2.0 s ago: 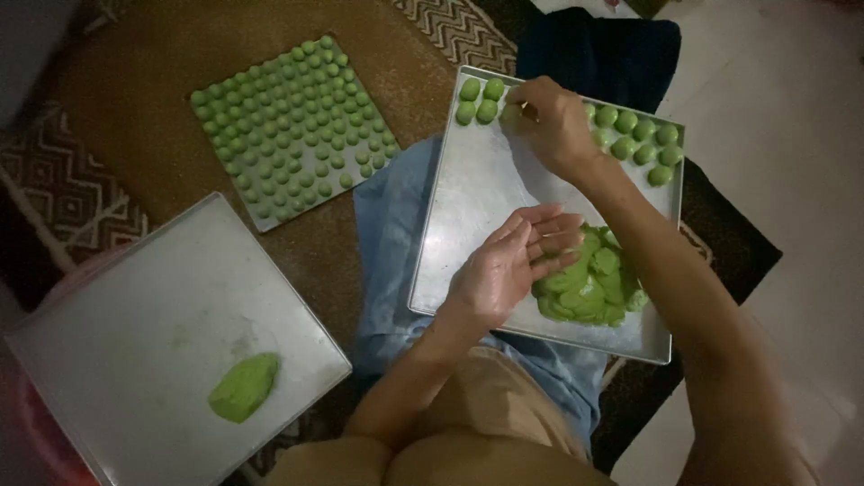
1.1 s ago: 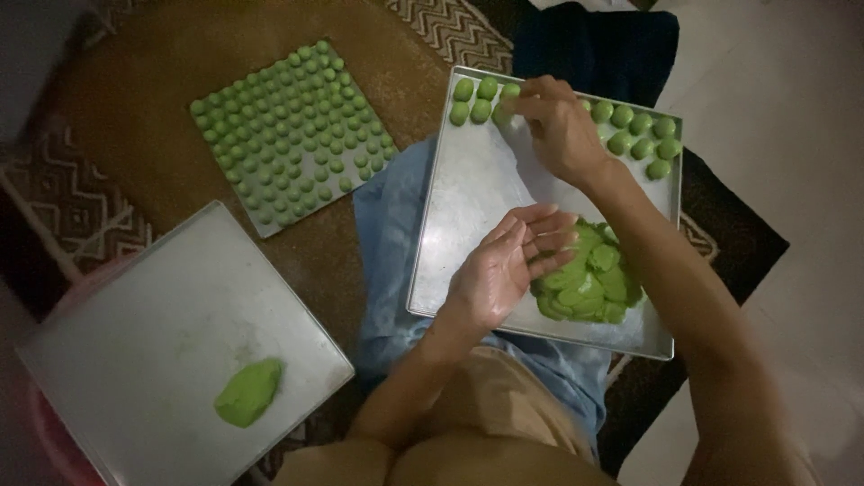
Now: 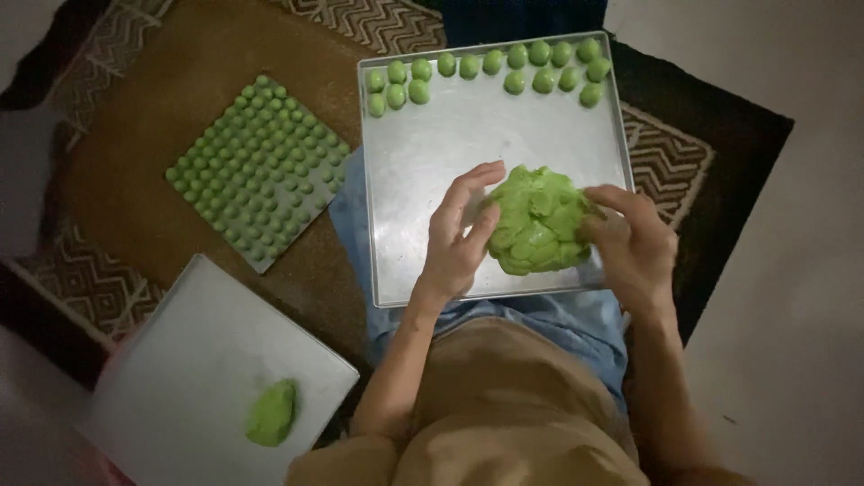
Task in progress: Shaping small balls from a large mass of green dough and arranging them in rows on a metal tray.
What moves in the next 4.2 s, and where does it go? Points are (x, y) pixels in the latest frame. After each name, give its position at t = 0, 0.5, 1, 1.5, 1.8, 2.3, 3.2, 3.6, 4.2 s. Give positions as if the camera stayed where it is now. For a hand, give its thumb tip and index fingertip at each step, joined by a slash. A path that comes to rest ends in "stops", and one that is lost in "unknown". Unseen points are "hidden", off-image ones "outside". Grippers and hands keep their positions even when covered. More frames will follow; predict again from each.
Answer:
large mass of green dough: (540, 221) (543, 229) (564, 228) stops
left hand: (497, 205)/(501, 171) (526, 211)/(534, 178) (535, 171)/(548, 131) (488, 146)/(558, 121) (450, 150)/(521, 115) (430, 165)/(501, 131) (433, 171)/(499, 142) (427, 173)/(500, 139) (414, 172)/(473, 137)
right hand: (590, 224)/(596, 195) (572, 190)/(570, 169) (585, 187)/(581, 158) (487, 277)/(472, 197) (498, 302)/(454, 232) (473, 252)/(465, 191) (467, 328)/(424, 263) (450, 268)/(429, 224) (469, 287)/(435, 235)

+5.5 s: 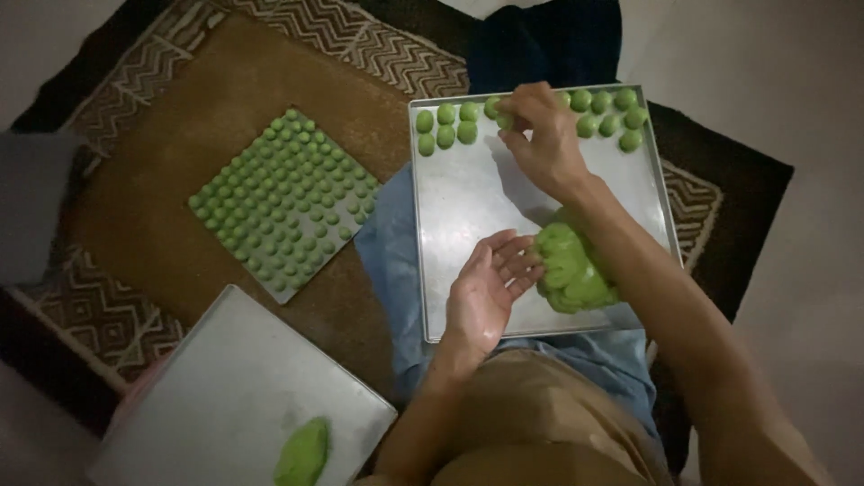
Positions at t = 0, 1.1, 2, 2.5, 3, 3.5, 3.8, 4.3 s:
large mass of green dough: (574, 269) (574, 269) (574, 269) (579, 253) (563, 256) (562, 259) (574, 251) (570, 249)
small green dough ball: (506, 120) (495, 131) (525, 117) stops
left hand: (485, 248)/(510, 233) (488, 245)/(507, 228) (583, 217)/(590, 193) (592, 224)/(592, 202) (565, 225)/(568, 201) (569, 235)/(568, 210) (592, 264)/(587, 223) (587, 301)/(606, 222)
right hand: (507, 134)/(499, 109) (513, 129)/(492, 116) (648, 292)/(668, 251) (618, 255)/(634, 200) (580, 251)/(603, 205) (582, 261)/(597, 209) (616, 324)/(621, 210) (604, 295)/(617, 205)

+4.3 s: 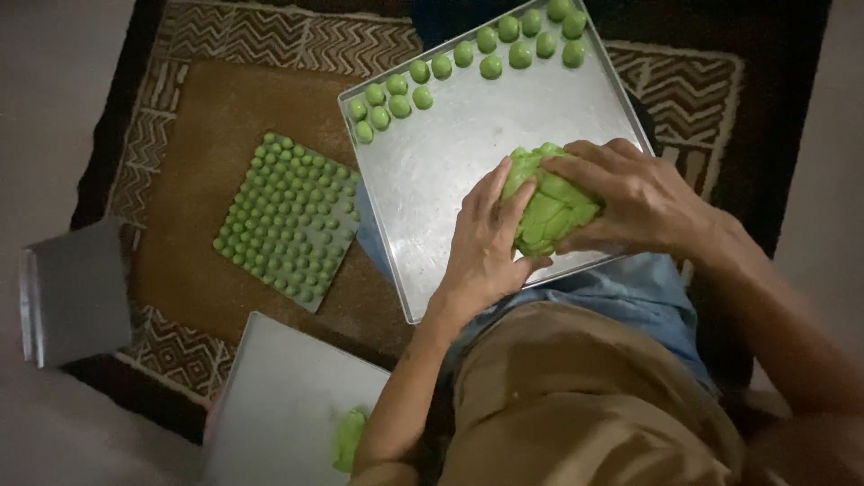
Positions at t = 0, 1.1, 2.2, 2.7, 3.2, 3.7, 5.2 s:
large mass of green dough: (549, 200) (543, 147) (533, 122) (527, 211) (508, 203) (506, 205) (497, 213)
left hand: (552, 261)/(536, 179) (501, 150)/(511, 123) (498, 117)/(497, 95) (490, 209)/(489, 182) (476, 198)/(495, 176) (464, 205)/(472, 177) (418, 165)/(475, 119)
right hand: (561, 253)/(547, 156) (563, 159)/(557, 89) (567, 47)/(546, 75) (547, 150)/(527, 175) (492, 275)/(484, 243) (481, 272)/(478, 243) (457, 331)/(418, 246)

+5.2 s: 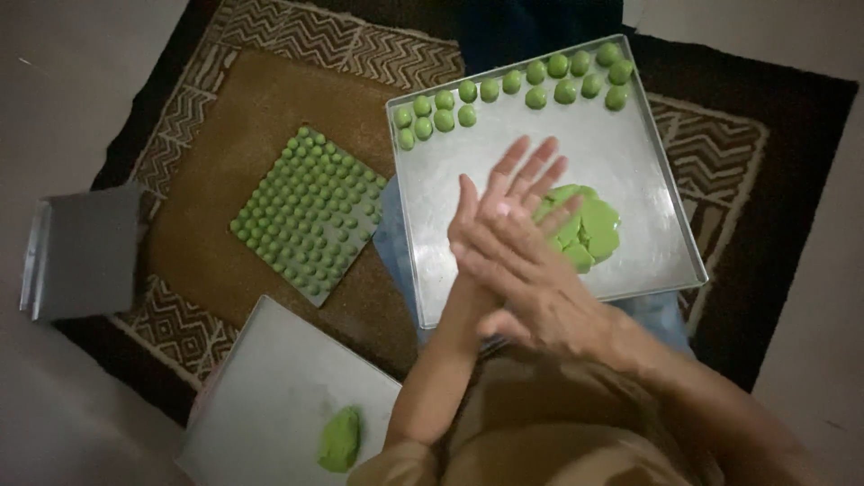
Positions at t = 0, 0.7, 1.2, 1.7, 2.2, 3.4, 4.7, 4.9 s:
small green dough ball: hidden hidden (501, 241) (538, 227) (549, 226) (525, 228) hidden hidden
left hand: (463, 172)/(525, 136) (452, 176)/(522, 139) (431, 170)/(494, 129) (520, 221)/(555, 187) (521, 224)/(558, 203) (515, 217)/(533, 211) (416, 191)/(488, 143) (443, 188)/(515, 148)
right hand: (484, 338)/(456, 250) (499, 343)/(462, 264) (551, 279)/(508, 236) (536, 249)/(525, 214) (555, 247)/(553, 225) (585, 208)/(583, 209) (514, 312)/(479, 236) (488, 335)/(460, 251)

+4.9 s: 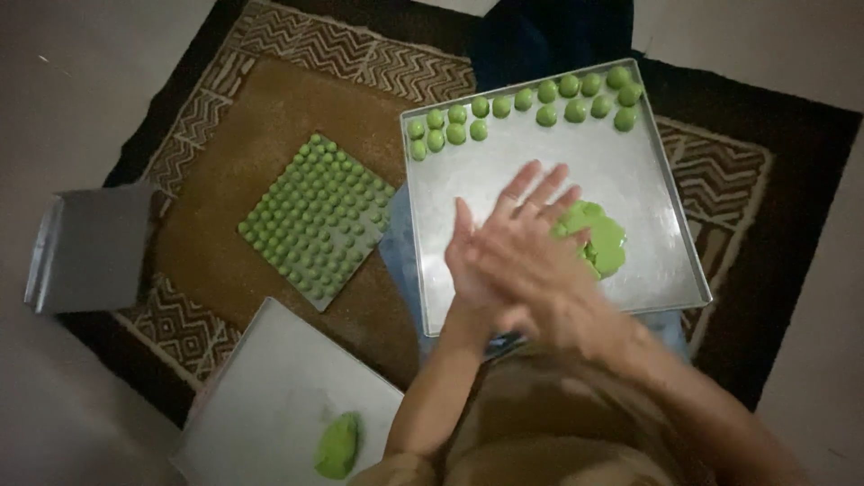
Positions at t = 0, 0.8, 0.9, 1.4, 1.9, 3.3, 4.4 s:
small green dough ball: hidden (492, 261) (483, 259) (491, 255) (498, 251) (500, 128) (500, 128)
left hand: (452, 198)/(524, 161) (432, 190)/(488, 152) (440, 190)/(503, 152) (458, 197)/(532, 163) (445, 207)/(509, 183) (464, 229)/(494, 205) (525, 221)/(554, 199)
right hand: (491, 346)/(467, 261) (539, 325)/(498, 275) (524, 322)/(479, 271) (473, 341)/(444, 254) (492, 274)/(469, 237) (530, 133)/(502, 108) (600, 275)/(626, 252)

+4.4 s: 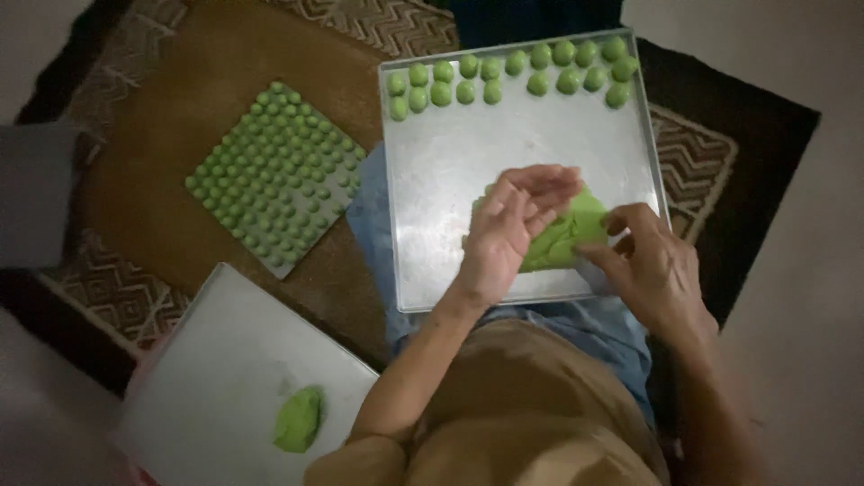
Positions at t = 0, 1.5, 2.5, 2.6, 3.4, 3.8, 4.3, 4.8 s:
small green dough ball: hidden (597, 232) (610, 237) (605, 241) hidden hidden (507, 231) (488, 248)
left hand: (523, 193)/(554, 171) (515, 190)/(537, 171) (528, 198)/(545, 177) (528, 198)/(545, 177) (496, 163)/(546, 136) (452, 150)/(517, 112) (460, 168)/(536, 136) (452, 162)/(516, 125)
right hand: (586, 253)/(613, 230) (592, 254)/(607, 205) (609, 257)/(618, 220) (593, 262)/(606, 218) (500, 289)/(496, 246) (498, 347)/(465, 253) (526, 284)/(503, 205) (546, 314)/(483, 260)

